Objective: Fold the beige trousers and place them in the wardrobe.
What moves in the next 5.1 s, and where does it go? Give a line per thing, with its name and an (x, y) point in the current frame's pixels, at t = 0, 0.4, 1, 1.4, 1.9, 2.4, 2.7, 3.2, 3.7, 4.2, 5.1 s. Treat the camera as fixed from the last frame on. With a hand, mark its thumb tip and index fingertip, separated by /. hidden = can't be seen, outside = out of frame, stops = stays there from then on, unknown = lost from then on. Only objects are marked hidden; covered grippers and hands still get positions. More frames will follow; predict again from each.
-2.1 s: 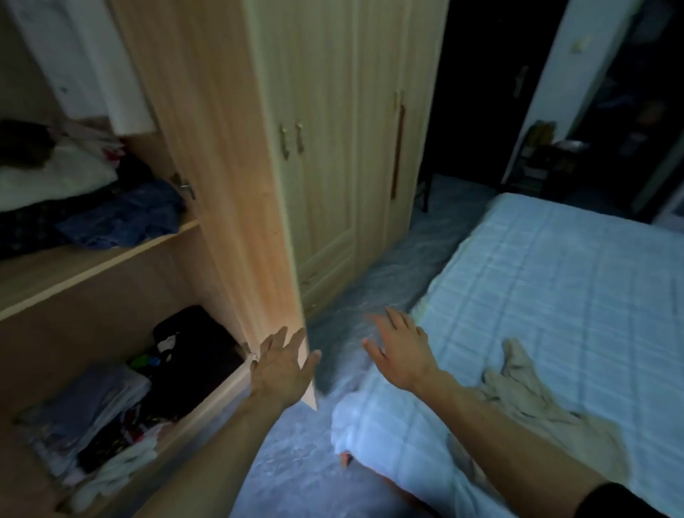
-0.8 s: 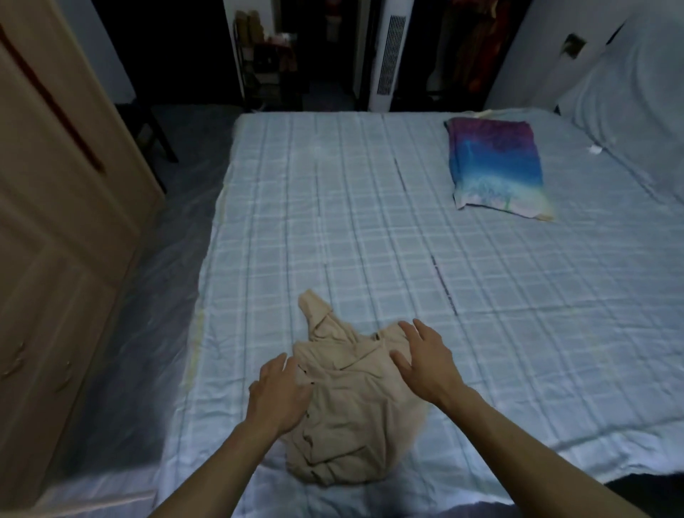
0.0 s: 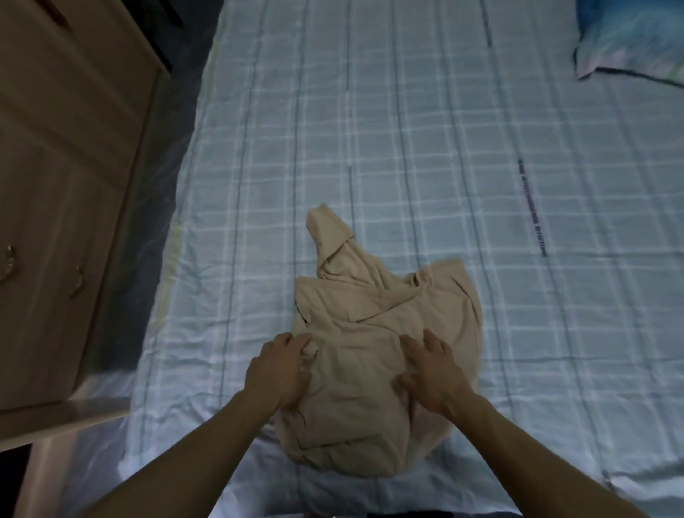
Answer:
beige garment: (369, 358) (361, 355) (300, 431) (251, 481) hidden hidden hidden hidden hidden hidden hidden
left hand: (311, 368)/(307, 336) (293, 352)/(295, 354) (235, 275)/(284, 255) unknown
right hand: (393, 374)/(403, 337) (382, 362)/(394, 330) (291, 299)/(287, 253) unknown

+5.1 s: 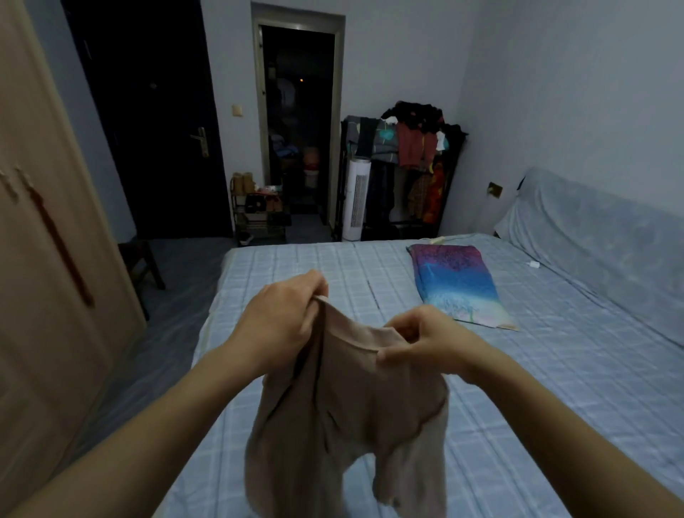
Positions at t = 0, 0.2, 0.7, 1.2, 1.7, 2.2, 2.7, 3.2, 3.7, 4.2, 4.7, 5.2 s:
beige garment: (342, 411) (329, 418) (344, 360) (395, 306) (398, 285) (404, 287) (406, 304) (414, 319) (383, 324) (370, 350) (341, 355) (336, 355)
left hand: (314, 297)/(321, 302) (319, 290)/(326, 294) (285, 247)/(294, 243) (310, 166)/(316, 169) (331, 151)/(344, 151) (417, 141)/(420, 155) (421, 181)/(402, 151) (374, 174)/(377, 199) (384, 208)/(384, 210) (373, 220)/(373, 222) (332, 211)/(332, 212) (291, 220)/(293, 219)
right hand: (375, 359)/(383, 352) (373, 355)/(380, 359) (445, 247)/(428, 232) (506, 167)/(496, 164) (515, 154)/(502, 153) (432, 161)/(420, 160) (417, 188)/(414, 141) (428, 187)/(423, 188) (420, 205)/(426, 204) (392, 290)/(401, 285) (372, 328)/(388, 314) (409, 309)/(406, 312)

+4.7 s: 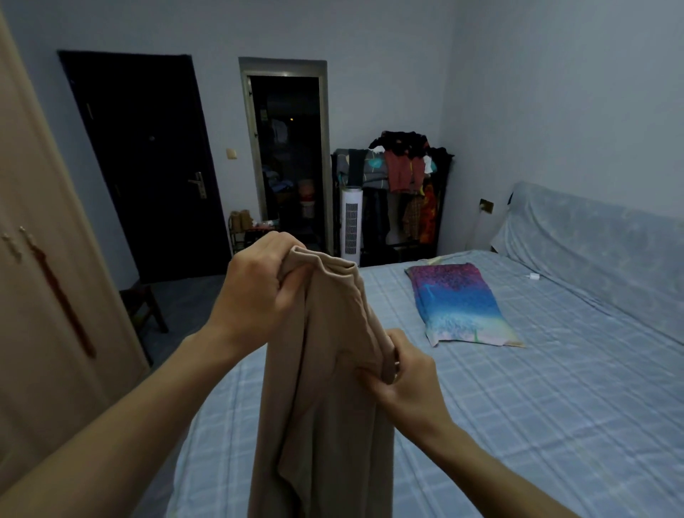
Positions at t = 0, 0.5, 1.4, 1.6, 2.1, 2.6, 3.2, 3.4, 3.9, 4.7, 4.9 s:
beige garment: (326, 401) (324, 399) (315, 413) (314, 407) (326, 412) (327, 413) (315, 395) (327, 395) (308, 402) (335, 394) (347, 410)
left hand: (307, 260)/(306, 261) (269, 271)/(270, 270) (300, 262)/(302, 263) (292, 262)/(294, 264) (293, 275)/(290, 277) (283, 275)/(284, 273) (276, 269)/(279, 269) (274, 270)/(276, 267) (284, 262)/(289, 258) (257, 296)/(266, 296) (267, 316)/(273, 317)
right hand: (358, 368)/(373, 352) (396, 344)/(392, 348) (375, 397)/(395, 384) (375, 396)/(387, 391) (388, 397)/(389, 378) (388, 394)/(397, 374) (396, 387)/(393, 385) (406, 375)/(404, 373) (361, 419)/(366, 417) (438, 367)/(433, 368) (453, 372)/(446, 373)

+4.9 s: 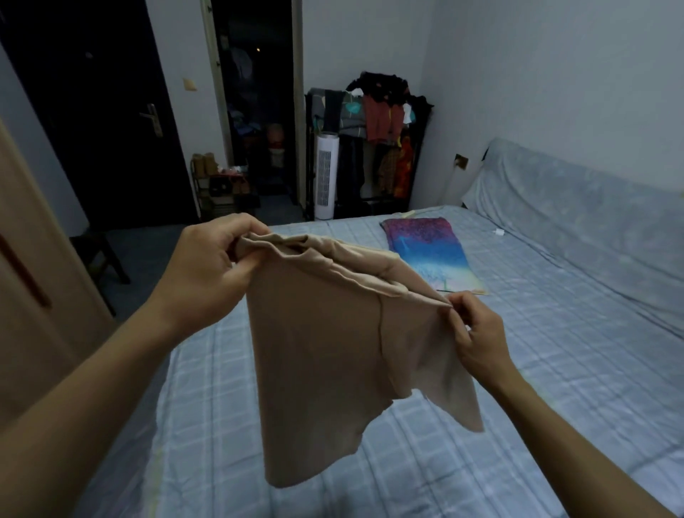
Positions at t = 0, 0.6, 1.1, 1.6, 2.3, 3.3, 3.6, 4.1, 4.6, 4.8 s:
beige garment: (337, 347) (339, 322) (336, 256) (339, 435) (333, 457) (333, 457) (328, 457) (326, 456) (334, 459) (336, 456)
left hand: (271, 246)/(278, 246) (301, 219)/(306, 220) (294, 226)/(305, 221) (290, 477)/(298, 473) (321, 447)/(317, 434) (345, 430)/(338, 418) (350, 413)/(341, 400) stops
right hand: (446, 307)/(441, 307) (417, 259)/(412, 260) (411, 233)/(410, 232) (402, 442)/(402, 444) (325, 457)/(323, 440) (397, 400)/(394, 385) (415, 390)/(417, 376) (438, 375)/(437, 375) (425, 386)/(449, 381) (423, 395)/(433, 402)

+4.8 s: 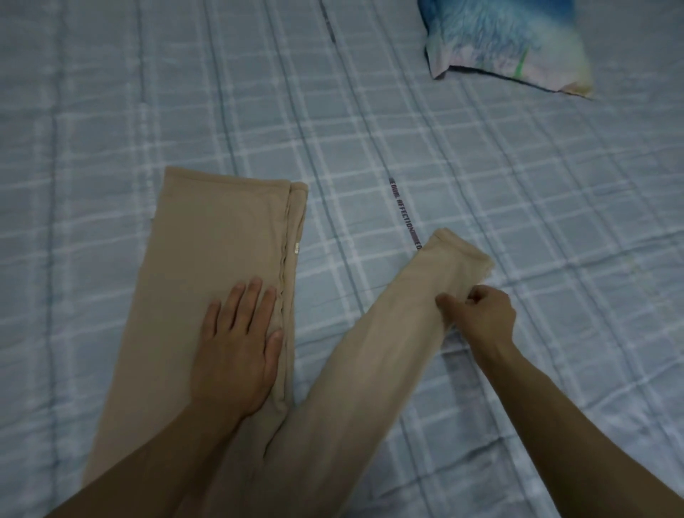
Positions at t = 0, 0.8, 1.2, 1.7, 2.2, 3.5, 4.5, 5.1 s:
beige garment: (256, 374) (261, 359) (218, 337) (208, 353) (201, 376) (159, 444) outside (117, 437)
left hand: (274, 328)/(266, 294) (307, 235)/(315, 232) (202, 145)/(194, 141) (197, 301)/(202, 273) (192, 437)/(202, 382) outside outside (33, 409)/(10, 449)
right hand: (441, 298)/(459, 313) (310, 293)/(305, 279) (272, 283)/(262, 261) (202, 376)/(219, 317) (184, 456)/(212, 391) outside outside (140, 394)/(172, 437)

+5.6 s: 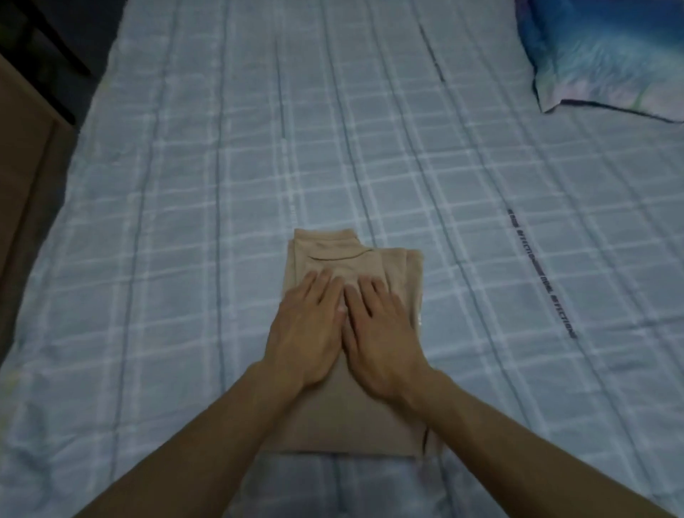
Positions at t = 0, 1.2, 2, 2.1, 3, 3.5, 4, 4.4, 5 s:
beige garment: (347, 342) (343, 359) (342, 458) (344, 458) (348, 420) (348, 420) (352, 414) (346, 409) outside
left hand: (341, 307)/(338, 273) (296, 448)/(310, 439) (284, 427)/(282, 383) (309, 459)/(307, 416) (339, 432)/(331, 374) (308, 474)/(295, 405) (319, 459)/(336, 413) (303, 455)/(320, 411) unknown
right hand: (346, 319)/(351, 288) (377, 462)/(357, 426) (415, 426)/(403, 382) (376, 448)/(376, 411) (348, 424)/(352, 369) (369, 483)/(382, 416) (371, 462)/(355, 410) (396, 454)/(360, 406) unknown

